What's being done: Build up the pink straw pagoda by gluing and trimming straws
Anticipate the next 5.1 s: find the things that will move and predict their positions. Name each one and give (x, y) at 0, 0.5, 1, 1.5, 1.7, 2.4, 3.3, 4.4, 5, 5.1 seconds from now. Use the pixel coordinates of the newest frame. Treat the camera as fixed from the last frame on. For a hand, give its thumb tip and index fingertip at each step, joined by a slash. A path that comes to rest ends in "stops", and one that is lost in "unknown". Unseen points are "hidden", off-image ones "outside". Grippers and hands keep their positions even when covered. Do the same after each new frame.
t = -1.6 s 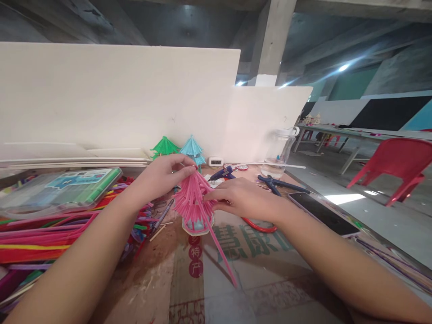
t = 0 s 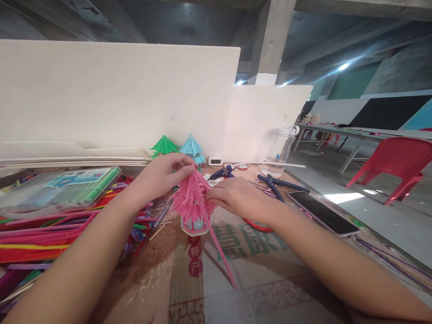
scissors with red and yellow handles: (250, 222) (250, 222) (250, 222) (250, 222) (250, 222) (250, 222) (250, 222) (250, 222) (250, 222) (236, 211)
right hand: (210, 200)/(209, 203) (215, 194)/(211, 198) (219, 210)/(224, 206) (222, 200)/(226, 204) (220, 198)/(221, 204) (211, 205)/(213, 206) (227, 195)/(219, 194) (209, 192)/(208, 196) (249, 205)/(237, 200) (254, 213)/(235, 203)

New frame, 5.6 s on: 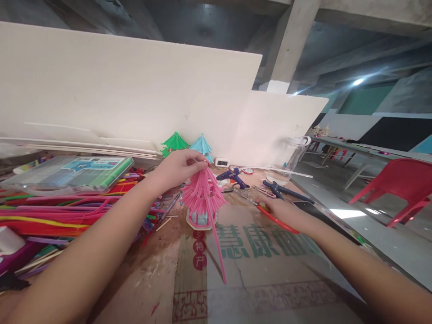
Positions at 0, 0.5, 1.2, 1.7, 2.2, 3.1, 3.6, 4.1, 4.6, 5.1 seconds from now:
scissors with red and yellow handles: (259, 206) (269, 211) (243, 207) (244, 207) (242, 210) (238, 205) (238, 218) (239, 232) (251, 207) (245, 200)
right hand: (257, 212)/(253, 207) (265, 222)/(257, 215) (242, 217)/(243, 213) (241, 216)/(243, 213) (241, 219)/(237, 218) (240, 217)/(234, 217) (234, 233)/(234, 227) (247, 246)/(235, 231) (255, 221)/(245, 212) (249, 212)/(241, 209)

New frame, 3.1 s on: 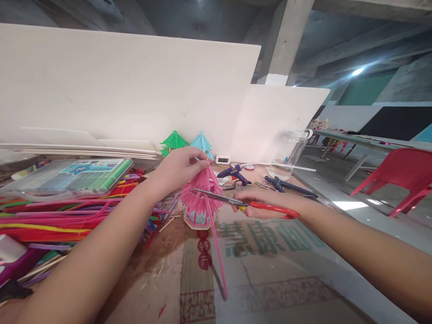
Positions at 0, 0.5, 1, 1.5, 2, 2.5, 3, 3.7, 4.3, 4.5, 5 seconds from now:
scissors with red and yellow handles: (242, 203) (242, 216) (244, 230) (256, 204) (249, 198) (250, 195) (248, 200) (245, 207) (248, 220) (248, 221) (253, 226)
left hand: (210, 161)/(209, 166) (207, 160)/(206, 165) (205, 160)/(204, 164) (212, 161)/(211, 166) (211, 161)/(210, 167) (211, 162)/(210, 167) (211, 161)/(210, 166) (209, 161)/(209, 165) (203, 157)/(201, 162) stops
right hand: (246, 215)/(239, 215) (239, 232)/(239, 225) (253, 244)/(239, 229) (260, 218)/(249, 210) (253, 209)/(245, 206) (251, 204)/(243, 203) unknown

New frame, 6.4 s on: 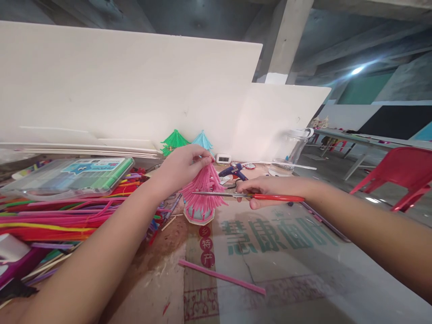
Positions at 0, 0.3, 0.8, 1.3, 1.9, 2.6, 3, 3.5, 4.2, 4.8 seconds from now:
long pink straw: (221, 276) (221, 276) (221, 276) (221, 276) (221, 276) (192, 247) (225, 252) stops
scissors with red and yellow handles: (246, 195) (246, 193) (245, 192) (244, 195) (250, 223) (246, 218) stops
dark blue hot glue gun: (232, 170) (232, 170) (232, 170) (232, 170) (232, 170) (232, 170) (232, 170) (232, 170) (242, 161) (262, 157)
left hand: (211, 158)/(211, 164) (211, 159)/(211, 165) (211, 158)/(211, 164) (210, 158)/(211, 164) (206, 156)/(205, 161) (204, 155)/(204, 161) (207, 160)/(204, 163) (204, 156)/(200, 162) (204, 161)/(202, 164) (205, 175)/(201, 169)
right hand: (248, 207)/(242, 204) (247, 204)/(241, 203) (247, 204)/(242, 201) (246, 205)/(240, 204) (255, 237)/(240, 223) (197, 259)/(206, 254) (219, 220)/(224, 222) (240, 178)/(242, 171) (239, 169)/(240, 171) (249, 171)/(245, 173)

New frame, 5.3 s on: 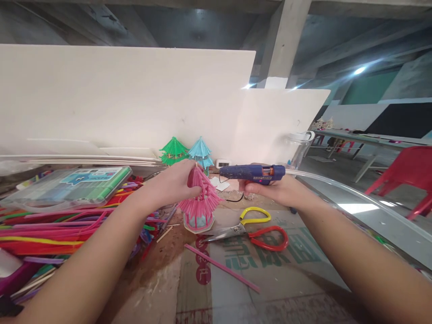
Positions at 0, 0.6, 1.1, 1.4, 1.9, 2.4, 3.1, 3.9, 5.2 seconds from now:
dark blue hot glue gun: (252, 174) (235, 189) (230, 193) (231, 193) (234, 193) (235, 194) (235, 192) (236, 189) (232, 173)
left hand: (200, 189)/(195, 180) (203, 172)/(199, 175) (204, 172)/(200, 175) (202, 171)/(201, 174) (203, 172)/(201, 173) (202, 171)/(201, 174) (203, 171)/(201, 174) (203, 170)/(202, 175) (201, 167)/(197, 171)
right hand: (243, 186)/(244, 190) (231, 202)/(234, 201) (223, 206)/(233, 201) (222, 205)/(232, 201) (222, 206)/(229, 197) (222, 208)/(230, 202) (222, 207)/(231, 200) (221, 204)/(225, 192) (232, 181)/(234, 182)

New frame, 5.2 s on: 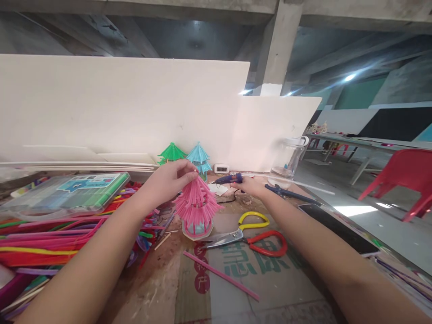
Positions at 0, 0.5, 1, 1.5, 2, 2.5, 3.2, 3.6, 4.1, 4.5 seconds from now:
long pink straw: (221, 274) (221, 274) (219, 275) (226, 211) (216, 196) (211, 203) (224, 231) (217, 226) (216, 233) (214, 238)
left hand: (199, 173)/(195, 177) (198, 173)/(195, 177) (198, 172)/(195, 177) (192, 161)/(189, 165) (203, 182)/(206, 182) (197, 166)/(193, 179) (199, 171)/(195, 175) (199, 172)/(195, 177) stops
right hand: (231, 185)/(232, 187) (242, 194)/(243, 194) (200, 276)/(205, 257) (226, 215)/(226, 218) (223, 200)/(225, 204) (202, 188)/(206, 195) (209, 206)/(212, 212) (210, 204)/(212, 217) (208, 211)/(209, 217) (203, 211)/(207, 221)

